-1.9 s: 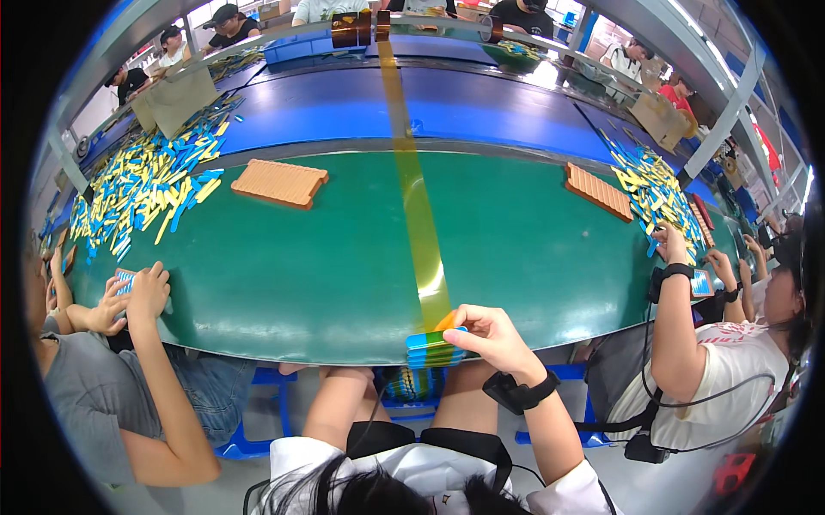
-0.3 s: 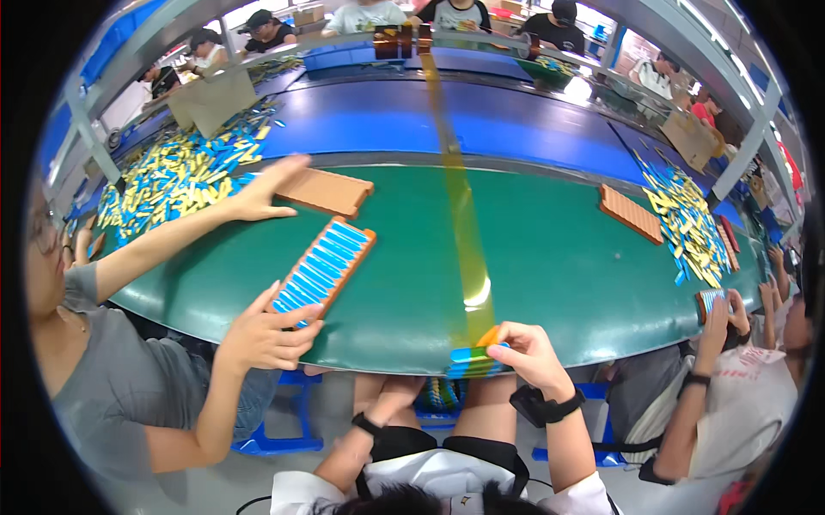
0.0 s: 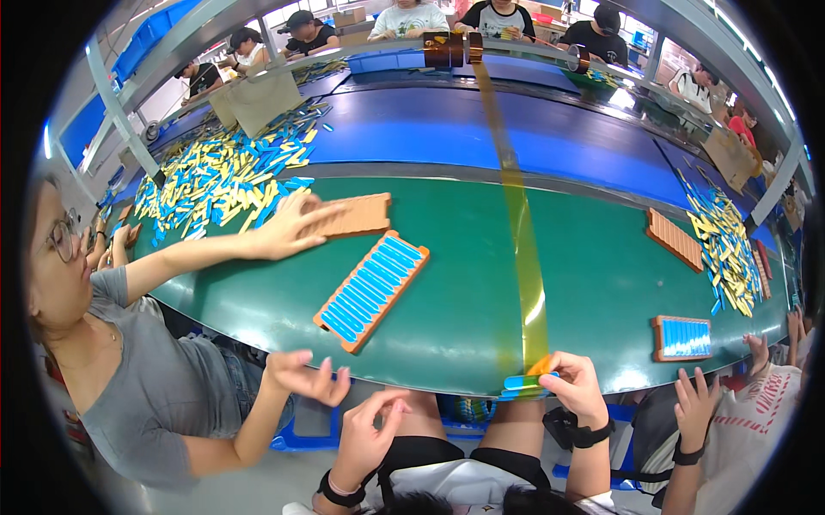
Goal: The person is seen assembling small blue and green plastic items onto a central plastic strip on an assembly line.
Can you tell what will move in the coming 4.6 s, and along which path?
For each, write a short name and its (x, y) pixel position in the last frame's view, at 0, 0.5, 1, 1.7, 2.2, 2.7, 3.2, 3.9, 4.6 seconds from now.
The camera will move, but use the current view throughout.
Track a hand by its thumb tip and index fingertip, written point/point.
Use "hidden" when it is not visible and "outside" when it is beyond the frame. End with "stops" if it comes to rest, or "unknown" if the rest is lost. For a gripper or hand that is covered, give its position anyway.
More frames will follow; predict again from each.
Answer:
amber tape strip with blue plastic pieces: (530, 381) (532, 385) (511, 396) (511, 440) (509, 422) (513, 419) (512, 416) (517, 358) (510, 331)
orange grooved tray: (371, 291) (374, 292) (462, 314) (497, 358) (513, 339) stops
left hand: (406, 407)/(410, 396) (372, 361)/(314, 302) (482, 394)/(422, 333) (473, 443)/(463, 399) (483, 427)/(476, 377) (484, 417)/(502, 410) (482, 422)/(512, 413) (507, 296)/(505, 259) (507, 220)/(513, 229)
right hand: (540, 378)/(543, 380) (542, 382)/(545, 382) (521, 396)/(519, 394) (524, 437)/(532, 419) (529, 417)/(550, 412) (530, 416)/(553, 411) (538, 415)/(559, 408) (523, 384)/(541, 370) (505, 281)/(517, 264)

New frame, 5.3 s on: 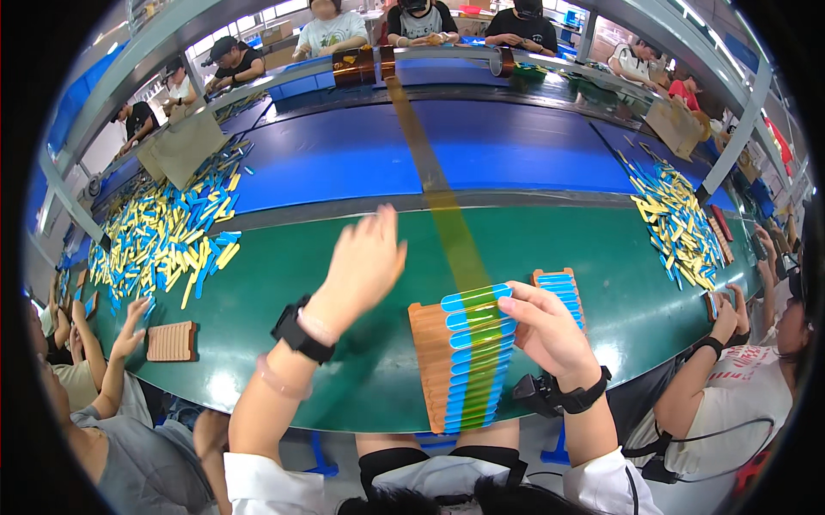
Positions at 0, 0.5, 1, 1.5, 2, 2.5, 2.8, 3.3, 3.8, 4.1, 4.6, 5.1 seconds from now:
amber tape strip with blue plastic pieces: (477, 348) (476, 343) (447, 356) (397, 371) (365, 367) (424, 376) (468, 441) (470, 440) (470, 438) (467, 436) (468, 426) (456, 394)
orange grooved tray: (445, 366) (342, 290) (291, 246) stops
orange grooved tray: (559, 299) (559, 299) (559, 299) (543, 341) (429, 337) (424, 323) (424, 323) (441, 359) (450, 366) stops
left hand: (392, 243)/(394, 210) (314, 302)/(344, 265) (420, 313)/(442, 313) (372, 323)/(385, 325) (341, 316)/(354, 315) (418, 353)/(418, 354) (461, 453)/(458, 449) (437, 429)/(419, 393) (444, 445)/(422, 407) (444, 440)/(423, 405) (437, 439)/(468, 429) (445, 445)/(466, 427)
right hand: (506, 296)/(489, 299) (514, 311)/(491, 305) (500, 368)/(526, 311) (525, 402)/(583, 357) (424, 402)/(468, 347) (433, 352)/(428, 354) (480, 450)/(476, 445) (481, 435)/(488, 422) (483, 426)/(500, 416) (482, 426)/(500, 416) (489, 425)/(504, 417) (466, 404)/(485, 393)

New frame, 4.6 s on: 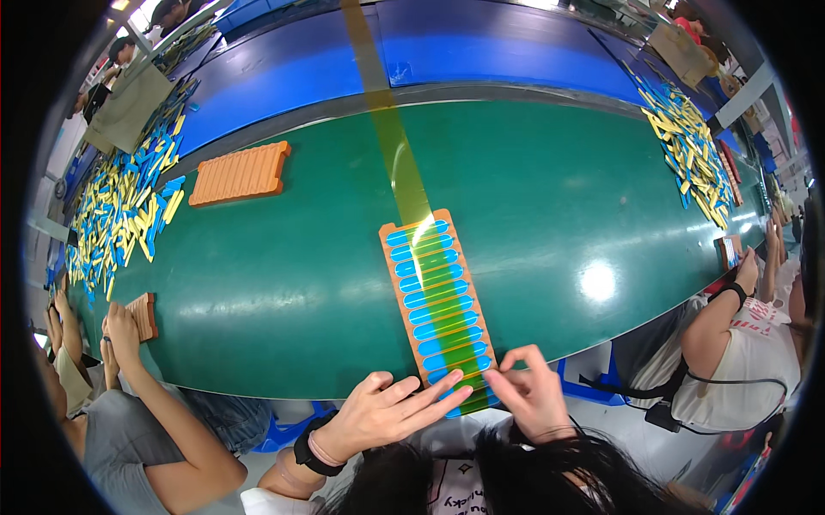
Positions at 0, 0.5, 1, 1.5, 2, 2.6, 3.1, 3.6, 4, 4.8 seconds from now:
amber tape strip with blue plastic pieces: (464, 381) (447, 346) (438, 291) (441, 290) (439, 281) (346, 307) (363, 304) (387, 309) (450, 390) (449, 376)
orange grooved tray: (437, 303) (437, 303) (437, 303) (437, 303) (437, 303) (512, 231) (643, 138) stops
left hand: (427, 400)/(465, 388) (437, 411)/(463, 388) (385, 115)/(399, 130) (396, 132)/(410, 137) (373, 128)/(361, 100) (316, 219)/(345, 229) (337, 238)/(355, 239) (357, 226)/(369, 231) (445, 394)/(447, 386) (438, 388)/(436, 376)
right hand: (490, 378)/(508, 367) (461, 361)/(485, 345) (449, 365)/(475, 343) (403, 181)/(422, 160) (516, 262)/(528, 242) (482, 258)/(447, 209) (557, 180)/(565, 141) (376, 222)/(383, 244) (465, 384)/(463, 380) (463, 377)/(463, 374)

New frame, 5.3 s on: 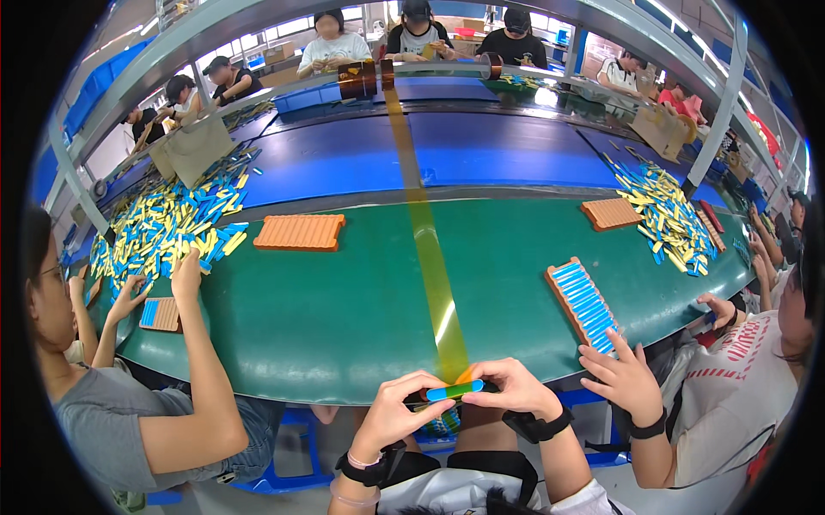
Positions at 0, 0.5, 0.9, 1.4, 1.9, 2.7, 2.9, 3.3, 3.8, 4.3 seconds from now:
amber tape strip with blue plastic pieces: (454, 389) (450, 392) (423, 391) (383, 399) (427, 411) (460, 403) (463, 401) (462, 398) (461, 390) (456, 368)
orange grooved tray: (584, 306) (584, 306) (584, 306) (491, 342) (425, 344) (444, 329) stops
right hand: (467, 401)/(466, 392) (456, 396)/(455, 383) (552, 363)/(611, 319) (485, 421)/(551, 362) (443, 423)/(440, 403) (480, 395)/(494, 386) (482, 393)/(497, 385) (479, 393)/(496, 384) (481, 390)/(497, 384) (472, 369)/(482, 359)

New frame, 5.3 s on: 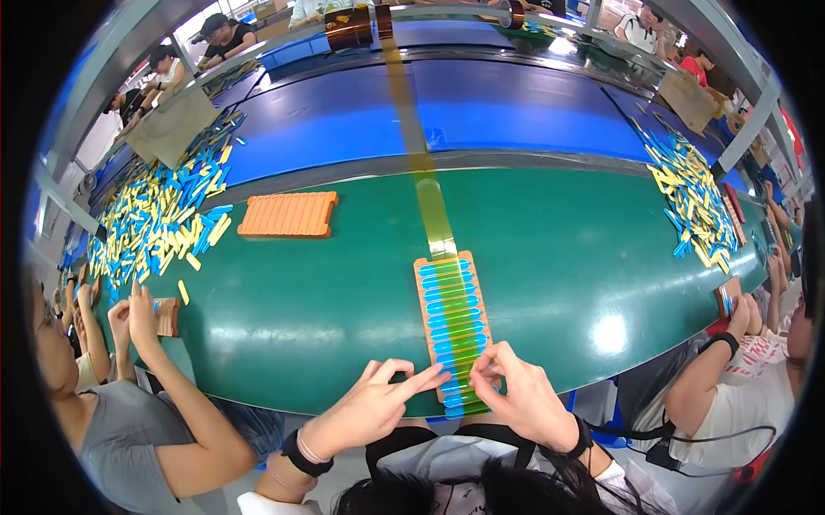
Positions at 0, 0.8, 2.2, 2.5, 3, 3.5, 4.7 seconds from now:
amber tape strip with blue plastic pieces: (459, 360) (453, 321) (383, 301) (390, 306) (409, 310) (433, 329) (462, 397)
orange grooved tray: (454, 328) (454, 328) (504, 255) (609, 199) (623, 195) stops
left hand: (410, 402)/(440, 363) (438, 184)/(447, 189) (350, 228)/(387, 241) (372, 256)/(396, 260) (400, 256)/(403, 260) (422, 258)/(427, 266) (449, 400)/(448, 394)
right hand: (477, 380)/(488, 366) (456, 352)/(467, 327) (492, 274)/(477, 248) (589, 209)/(585, 194) (402, 250)/(407, 258) (440, 259)/(438, 275) (471, 397)/(470, 393)

